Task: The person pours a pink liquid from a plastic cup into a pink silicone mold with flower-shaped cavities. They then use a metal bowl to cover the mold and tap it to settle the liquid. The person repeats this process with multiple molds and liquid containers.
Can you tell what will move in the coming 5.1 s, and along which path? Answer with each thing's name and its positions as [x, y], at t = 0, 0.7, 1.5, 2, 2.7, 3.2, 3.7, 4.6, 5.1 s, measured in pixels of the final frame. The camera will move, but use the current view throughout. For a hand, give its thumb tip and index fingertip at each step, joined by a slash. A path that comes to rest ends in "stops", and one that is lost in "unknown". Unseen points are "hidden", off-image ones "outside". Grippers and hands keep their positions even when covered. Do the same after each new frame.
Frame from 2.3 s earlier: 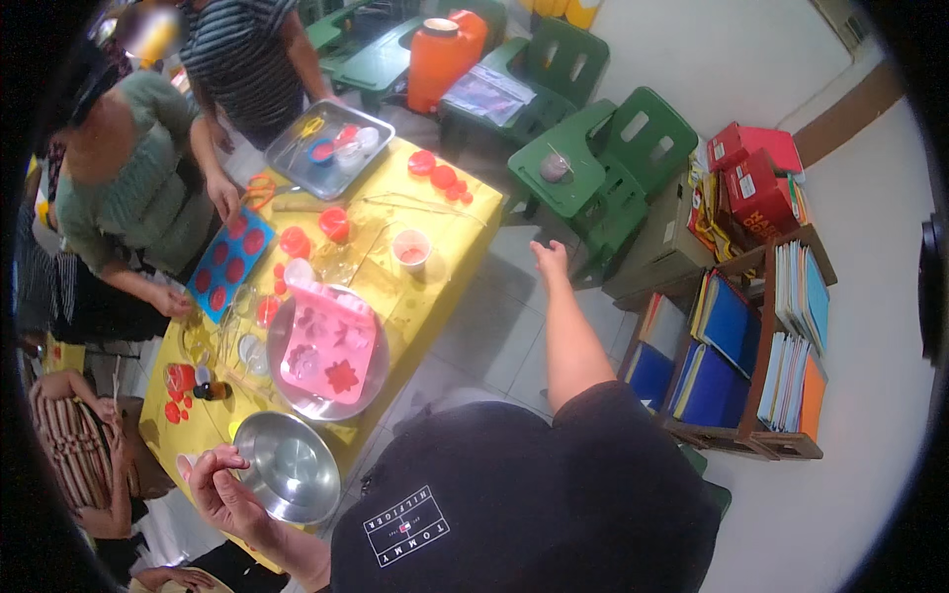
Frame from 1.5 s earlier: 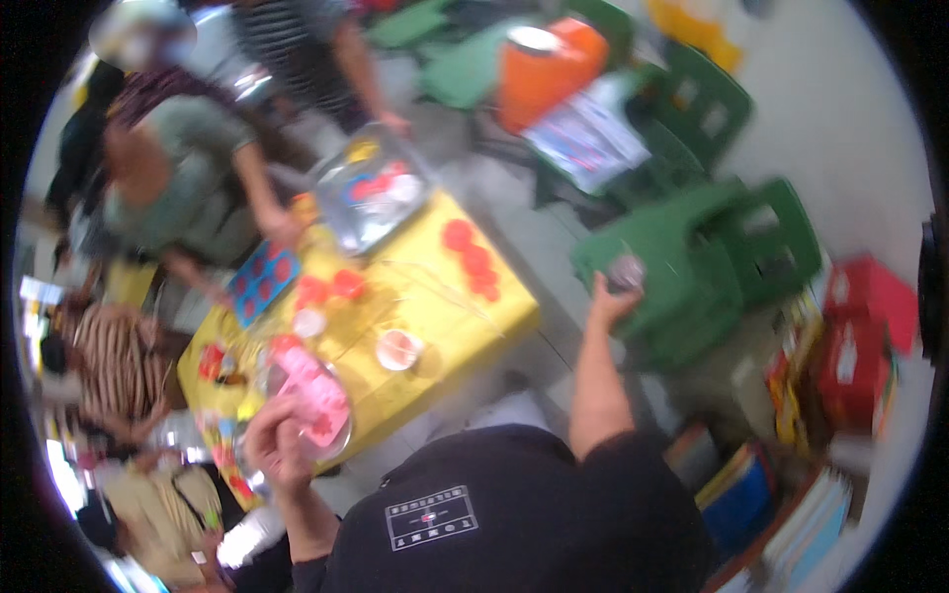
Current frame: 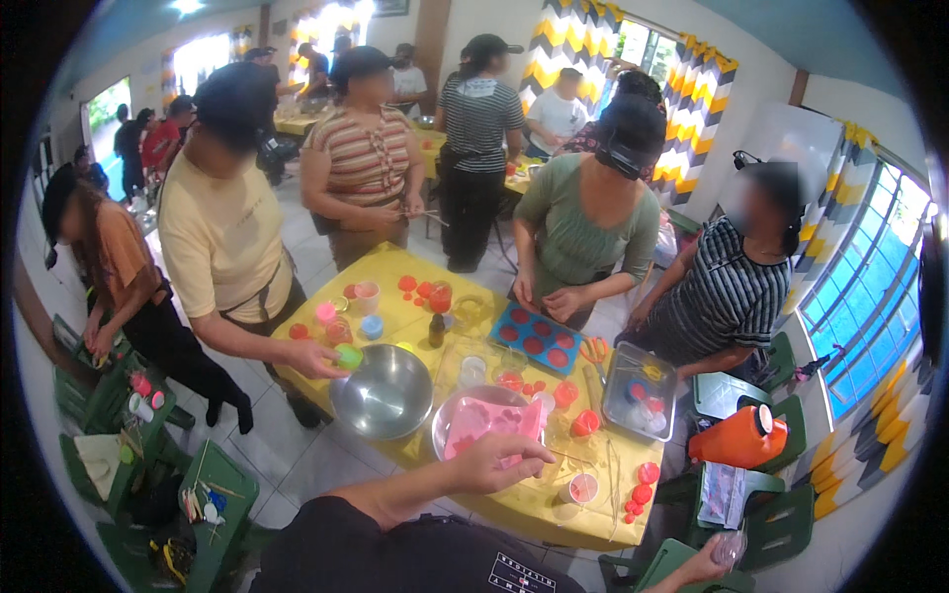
glass jar of lavender wax with wick stick: [728, 550] [552, 471] [489, 449] [493, 453] [496, 462] [508, 479] [508, 498] [550, 484] [567, 470]
left hand: [532, 470]/[543, 463] [483, 486]/[498, 460] [506, 488]/[502, 420] [500, 485]/[483, 417] [508, 489]/[485, 421] [524, 497]/[496, 428] [528, 502]/[488, 436] [528, 509]/[542, 453] [522, 497]/[539, 453]
right hand: [720, 528]/[737, 539] [553, 480]/[593, 444] [497, 480]/[514, 417] [492, 483]/[507, 410] [505, 486]/[508, 416] [513, 490]/[521, 419] [521, 497]/[530, 422] [561, 475]/[573, 399] [576, 465]/[587, 390]

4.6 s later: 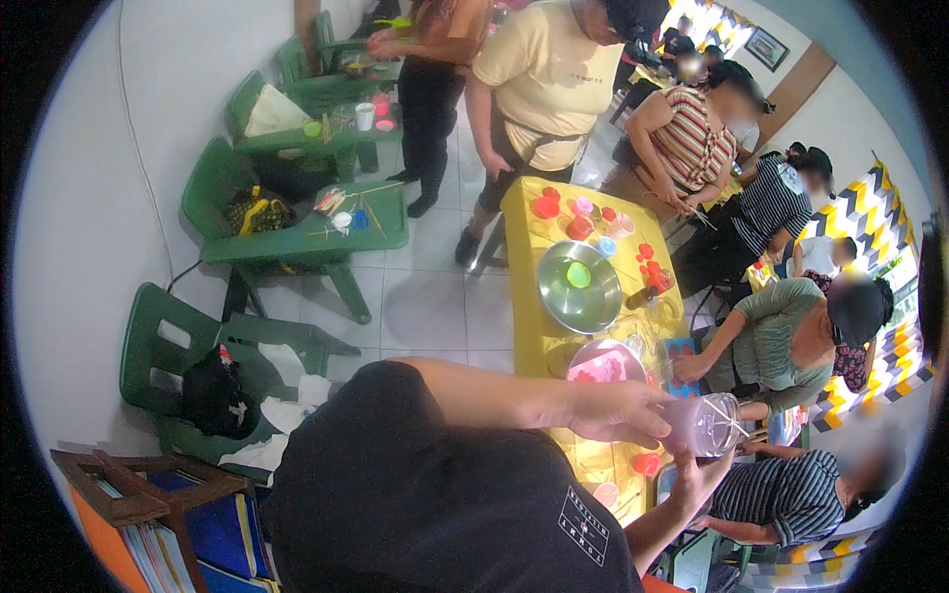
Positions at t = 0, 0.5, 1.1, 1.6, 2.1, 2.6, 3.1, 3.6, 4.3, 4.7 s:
glass jar of lavender wax with wick stick: [700, 425] [715, 426] [750, 419] [710, 404] [717, 398] [708, 329] [648, 199] [592, 142] [613, 156] [618, 126]
left hand: [668, 429]/[689, 415] [664, 422]/[684, 414] [659, 404]/[666, 414] [640, 380]/[657, 398] [663, 350]/[686, 387] [648, 286]/[679, 325] [590, 166]/[625, 200] [535, 129]/[566, 148] [565, 142]/[593, 156] [570, 114]/[597, 129]
right hand: [679, 443]/[721, 410] [697, 445]/[735, 413] [735, 441]/[761, 410] [682, 427]/[722, 385] [692, 419]/[730, 378] [684, 347]/[717, 314] [620, 214]/[660, 191] [570, 157]/[605, 137] [593, 167]/[625, 150] [594, 129]/[629, 124]

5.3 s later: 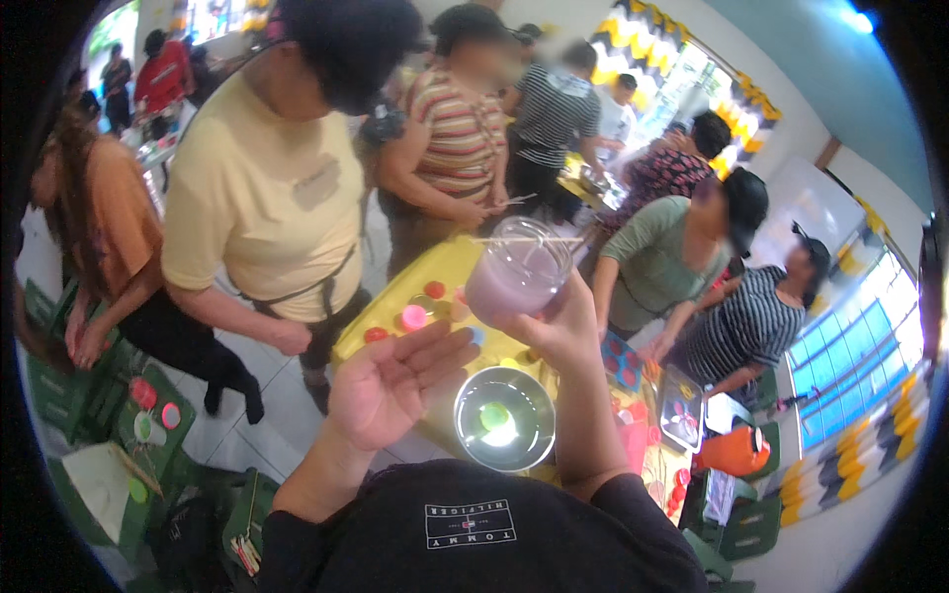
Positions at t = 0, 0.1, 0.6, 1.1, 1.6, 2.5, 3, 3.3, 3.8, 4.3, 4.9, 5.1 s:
glass jar of lavender wax with wick stick: [517, 273] [553, 260] [718, 247] [667, 262] [679, 257] [686, 269] [678, 275] [674, 289] [699, 328] [728, 369] [879, 365] hidden
left hand: [397, 335]/[451, 326] [404, 332]/[458, 323] [489, 325]/[532, 325] [542, 251]/[598, 272] [574, 230]/[659, 250] [585, 244]/[666, 266] [582, 250]/[662, 277] [584, 267]/[658, 297] [627, 302]/[677, 330] [655, 344]/[698, 370] [694, 363]/[725, 396] [713, 377]/[742, 411]
right hand: [503, 318]/[522, 247] [539, 301]/[555, 232] [704, 264]/[711, 237] [661, 285]/[669, 258] [675, 280]/[679, 246] [685, 294]/[689, 251] [671, 305]/[683, 257] [667, 319]/[682, 267] [693, 353]/[701, 305] [724, 390]/[732, 345] [893, 390]/[885, 353] unknown

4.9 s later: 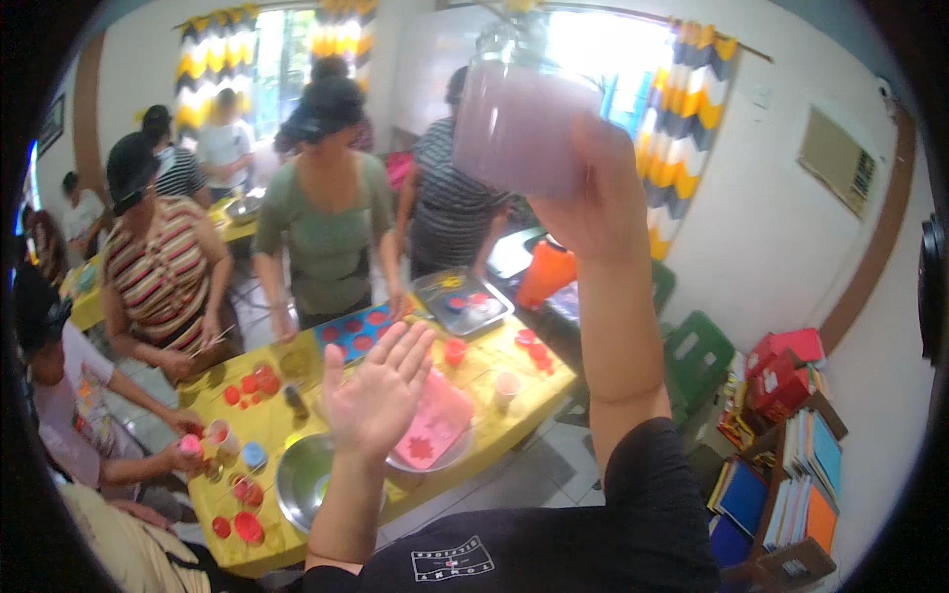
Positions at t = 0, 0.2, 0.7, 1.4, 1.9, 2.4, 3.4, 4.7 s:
glass jar of lavender wax with wick stick: [525, 114] [632, 50] [654, 134] [471, 341] [396, 415] [353, 440] [314, 461] [314, 476]
left hand: [335, 340]/[407, 321] [371, 325]/[445, 309] [472, 292]/[520, 280] [374, 435]/[381, 409] [295, 508]/[293, 484] [296, 511]/[296, 500] [313, 534]/[310, 525] [321, 496]/[303, 481]
right hand: [593, 116]/[524, 91] [711, 58]/[618, 12] [693, 145]/[640, 115] [483, 366]/[460, 323] [409, 439]/[384, 397] [363, 459]/[344, 423] [326, 476]/[305, 443] [326, 488]/[306, 458]

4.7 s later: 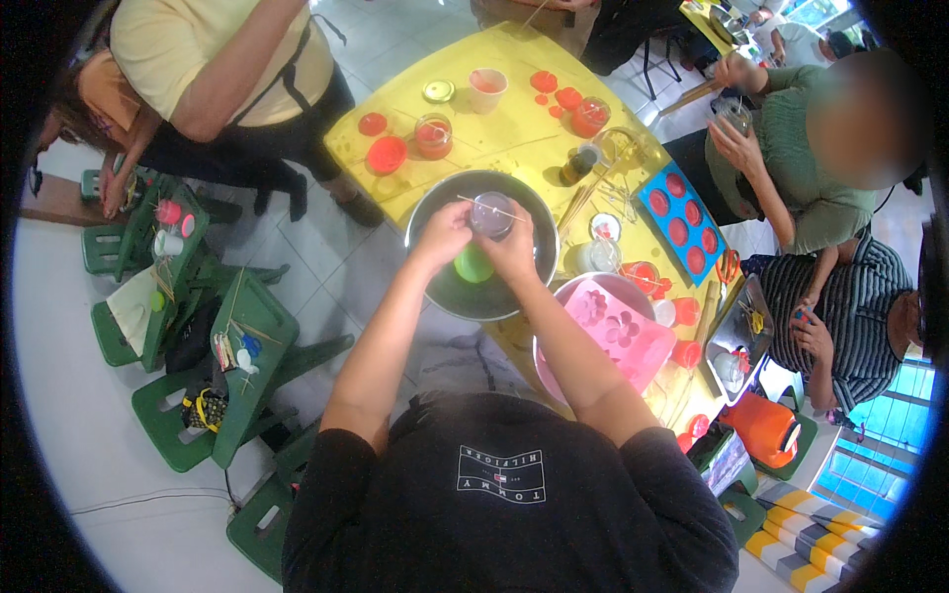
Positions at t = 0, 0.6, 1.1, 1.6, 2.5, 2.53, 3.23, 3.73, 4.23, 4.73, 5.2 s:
glass jar of lavender wax with wick stick: [491, 216] [488, 220] [483, 222] [482, 226] [484, 229] stops
left hand: [468, 233]/[479, 205] [464, 237]/[478, 208] [460, 240]/[474, 214] [458, 243]/[470, 218] [460, 246]/[474, 225] [459, 247]/[474, 225] [458, 250]/[471, 225] [462, 250]/[465, 224] [441, 250]/[440, 233] [375, 287]/[365, 301] [398, 342]/[397, 341]
right hand: [482, 236]/[511, 200] [481, 239]/[509, 203] [494, 246]/[506, 207] [496, 247]/[505, 210] [496, 250]/[504, 217] [496, 250]/[504, 218] [496, 250]/[506, 224] [503, 259]/[507, 235] [509, 267]/[518, 241] [484, 330]/[484, 316] [547, 421]/[551, 421]

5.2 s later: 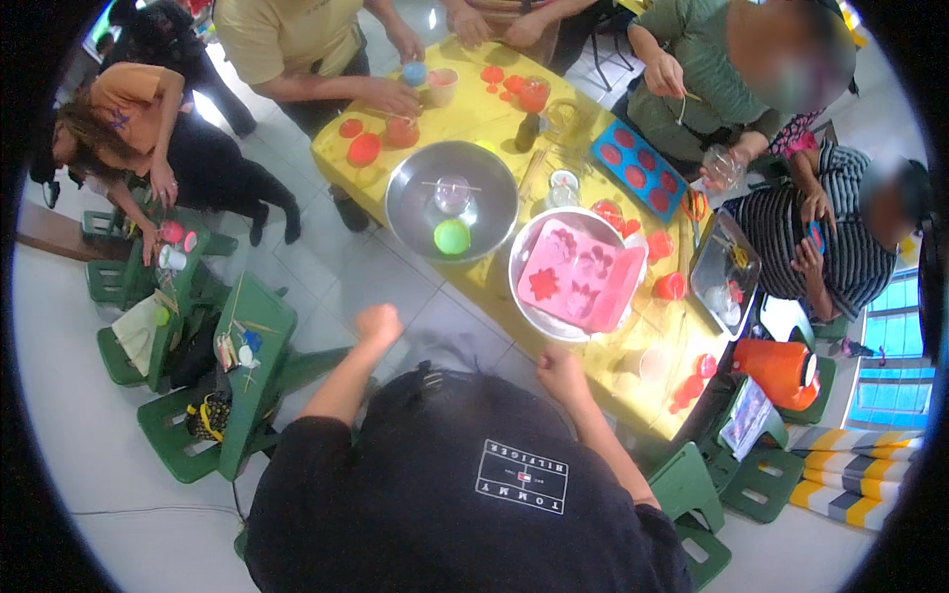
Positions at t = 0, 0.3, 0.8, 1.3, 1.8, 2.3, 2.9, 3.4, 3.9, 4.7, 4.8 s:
glass jar of lavender wax with wick stick: [452, 194] [452, 194] [452, 194] [452, 194] [452, 194] [453, 199] [454, 197] [460, 177] [454, 161] [669, 472] [674, 480]
left hand: [390, 322]/[390, 322] [422, 357]/[415, 330] [429, 354]/[421, 362] [391, 348]/[384, 350] [400, 324]/[404, 320] [392, 329]/[394, 326] [398, 328]/[397, 324] [392, 318]/[393, 318] [401, 98]/[410, 91] [488, 263]/[487, 259] [491, 319]/[485, 314]
right hand: [542, 367]/[546, 366] [564, 437]/[578, 418] [546, 413]/[556, 410] [522, 392]/[524, 399] [494, 227]/[514, 194] [454, 219]/[470, 177] [457, 213]/[471, 176] [451, 196]/[472, 162] [438, 188]/[471, 156] [658, 468]/[673, 476] [667, 478]/[680, 486]

